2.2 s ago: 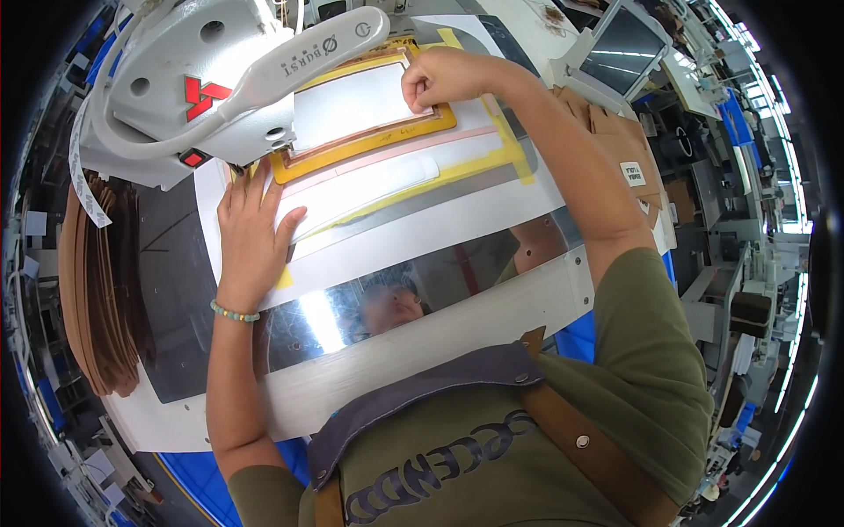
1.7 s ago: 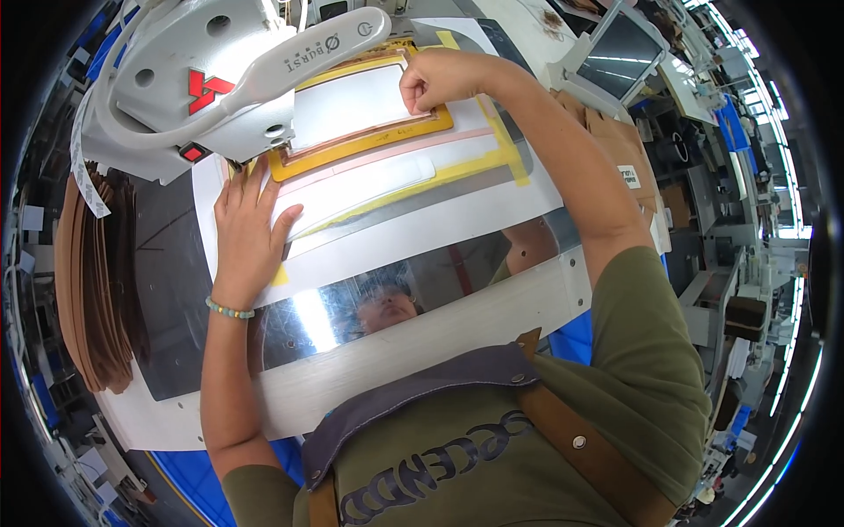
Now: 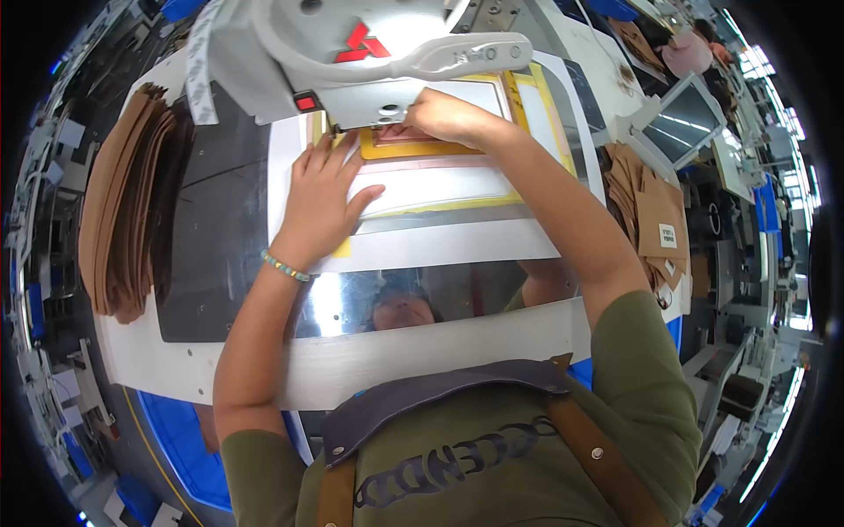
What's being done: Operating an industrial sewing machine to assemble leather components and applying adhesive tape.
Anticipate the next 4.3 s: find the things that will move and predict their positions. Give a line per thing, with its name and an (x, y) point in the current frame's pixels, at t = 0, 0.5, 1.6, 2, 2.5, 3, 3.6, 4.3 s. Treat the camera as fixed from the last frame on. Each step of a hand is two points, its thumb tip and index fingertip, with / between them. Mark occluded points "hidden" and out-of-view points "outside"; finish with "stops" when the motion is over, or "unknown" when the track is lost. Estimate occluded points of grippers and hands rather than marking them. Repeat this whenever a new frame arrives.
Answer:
large brown fabric panel: (103, 191) (95, 210) (238, 193) (240, 197) (349, 150) (439, 115) (445, 109) (439, 114)
left hand: (379, 187)/(362, 145) (162, 145)/(154, 135) (255, 256)/(258, 231) (192, 313)/(189, 302) (242, 208)/(254, 183) (308, 182)/(329, 157) (320, 204)/(321, 162) (321, 199)/(324, 162)
right hand: (398, 118)/(380, 120) (519, 109)/(499, 100) (388, 201)/(372, 190) (349, 192)/(351, 193) (477, 177)/(476, 175) (553, 173)/(549, 162) (550, 189)/(555, 156) (541, 191)/(544, 159)

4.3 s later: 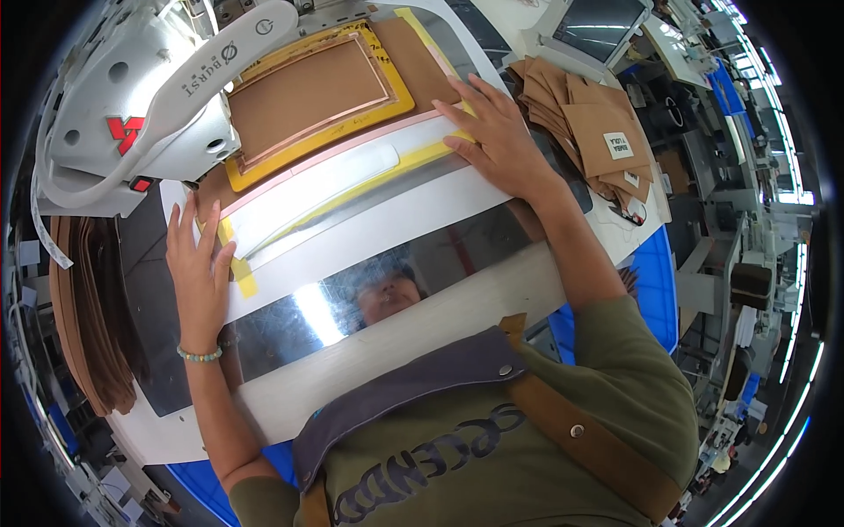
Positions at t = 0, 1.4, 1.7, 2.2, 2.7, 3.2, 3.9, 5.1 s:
brown pocket piece with white label: (607, 134) (590, 137) (583, 119) (484, 45) (286, 101) (287, 111) (315, 81) (319, 75)
left hand: (225, 241)/(215, 204) (205, 267)/(197, 230) (204, 261)/(196, 223) (200, 249)/(193, 211) (227, 165)/(234, 137) (233, 159)/(246, 129) (181, 162)/(178, 145) (219, 159)/(226, 121)
right hand: (445, 142)/(440, 104) (597, 142)/(603, 141) (586, 124)/(594, 125) (494, 51)/(492, 51) (298, 89)/(295, 89) (284, 108)/(279, 108) (278, 150)/(251, 165) (276, 145)/(254, 155)

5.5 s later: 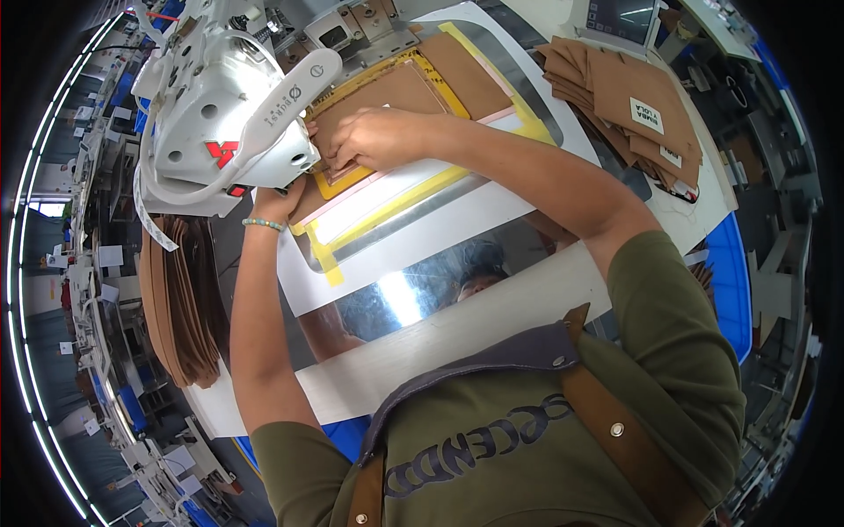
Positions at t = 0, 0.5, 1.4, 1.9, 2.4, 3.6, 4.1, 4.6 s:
brown pocket piece with white label: (382, 96) (386, 167) stops
left hand: (301, 167)/(308, 142) (296, 179)/(296, 166) (342, 230)/(349, 205) (365, 222)/(365, 186) (377, 211)/(367, 177) (381, 201)/(365, 173) (360, 200)/(354, 177) (330, 247)/(330, 218)
right hand: (356, 161)/(337, 171) (358, 150)/(334, 152) (464, 138)/(441, 125) (466, 140)/(442, 122) (467, 138)/(442, 119) (408, 161)/(385, 152) (398, 179)/(376, 168) (402, 211)/(379, 202)

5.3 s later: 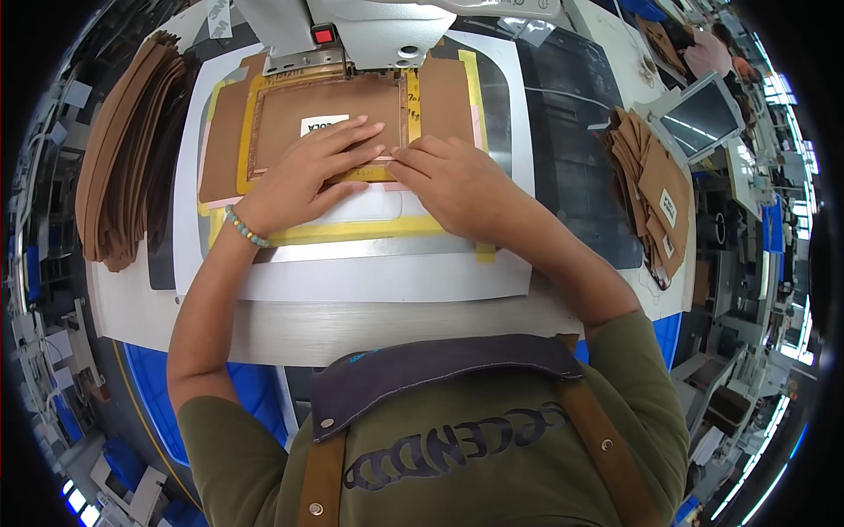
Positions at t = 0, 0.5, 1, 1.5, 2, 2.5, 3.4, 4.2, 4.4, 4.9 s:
large brown fabric panel: (224, 138) (224, 138) (224, 138) (224, 138) (224, 138) (224, 138) (433, 59) (168, 341) (207, 377) (202, 396)
brown pocket piece with white label: (327, 116) (327, 116) (327, 116) (327, 116) (327, 116) (327, 116) (383, 49) (178, 369) (217, 383) hidden
left hand: (358, 185)/(383, 148) (359, 168)/(383, 134) (368, 132)/(380, 103) (334, 95)/(344, 80) (232, 107)/(224, 82) (260, 99)/(266, 71) (268, 62)/(271, 57) (172, 431)/(159, 420) (218, 433)/(214, 428) (158, 415)/(149, 420)
right hand: (416, 189)/(395, 171) (460, 155)/(444, 134) (472, 139)/(457, 126) (475, 133)/(462, 122) (504, 139)/(489, 125) (481, 152)/(464, 137) (558, 151)/(562, 142) (580, 153)/(576, 141) (579, 152)/(573, 141) (573, 147)/(569, 145)

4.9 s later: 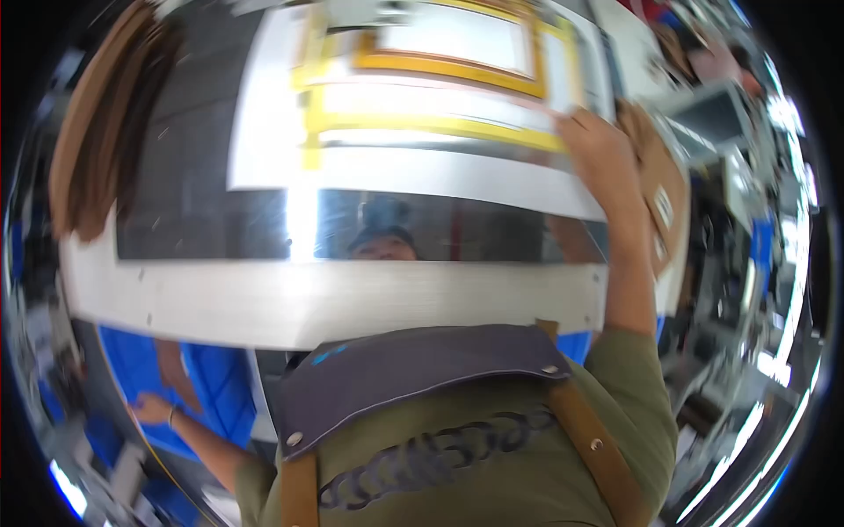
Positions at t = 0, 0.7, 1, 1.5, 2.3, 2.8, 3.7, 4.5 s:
white tape strip: hidden (540, 119) (493, 152) (461, 176) (497, 47) (428, 53) (423, 53) (437, 49)
left hand: (131, 391)/(123, 396) (499, 156)/(508, 52) (441, 158)/(454, 148) (428, 143)/(451, 120) (336, 84)/(341, 65) (362, 114)/(347, 67) (362, 113)/(352, 63) (356, 112)/(351, 59)
right hand: (571, 133)/(567, 130) (603, 126)/(592, 99) (593, 152)/(580, 127) (504, 183)/(490, 166) (491, 36)/(488, 37) (442, 43)/(435, 47) (422, 43)/(425, 51) (436, 35)/(432, 35)

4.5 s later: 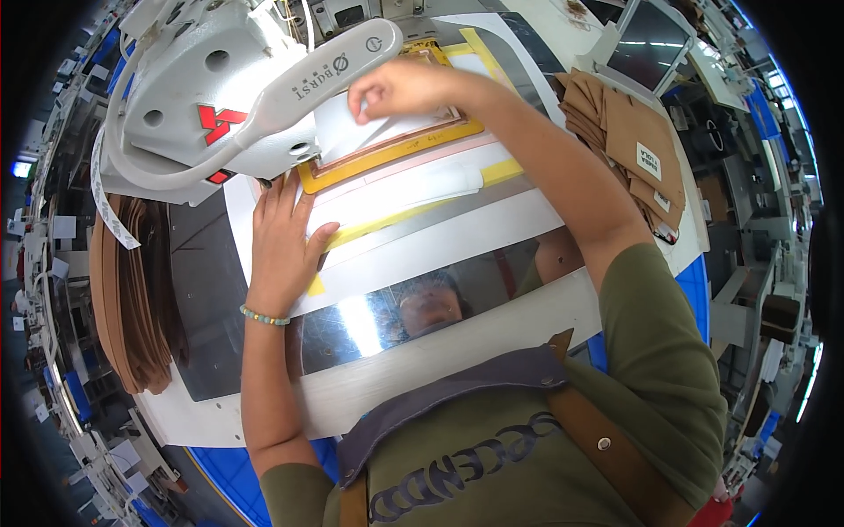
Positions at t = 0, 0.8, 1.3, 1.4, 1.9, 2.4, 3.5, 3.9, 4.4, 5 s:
large brown fabric panel: (103, 292) (103, 292) (103, 292) (103, 292) (103, 292) (103, 292) (158, 293) (220, 264) (221, 248) (278, 197)
left hand: (335, 224)/(309, 179) (342, 226)/(307, 180) (333, 221)/(305, 178) (333, 219)/(307, 179) (334, 216)/(310, 179) (315, 216)/(293, 181) (215, 295)/(210, 280) (245, 334)/(236, 316) (206, 358)/(199, 343) (211, 273)/(210, 266)
right hand: (365, 122)/(364, 122) (454, 114)/(451, 117) (454, 104)/(450, 108) (447, 94)/(442, 100) (431, 89)/(435, 97) (348, 135)/(335, 139) (416, 141)/(397, 130) (321, 247)/(292, 241) (318, 226)/(317, 228) (422, 176)/(423, 177)

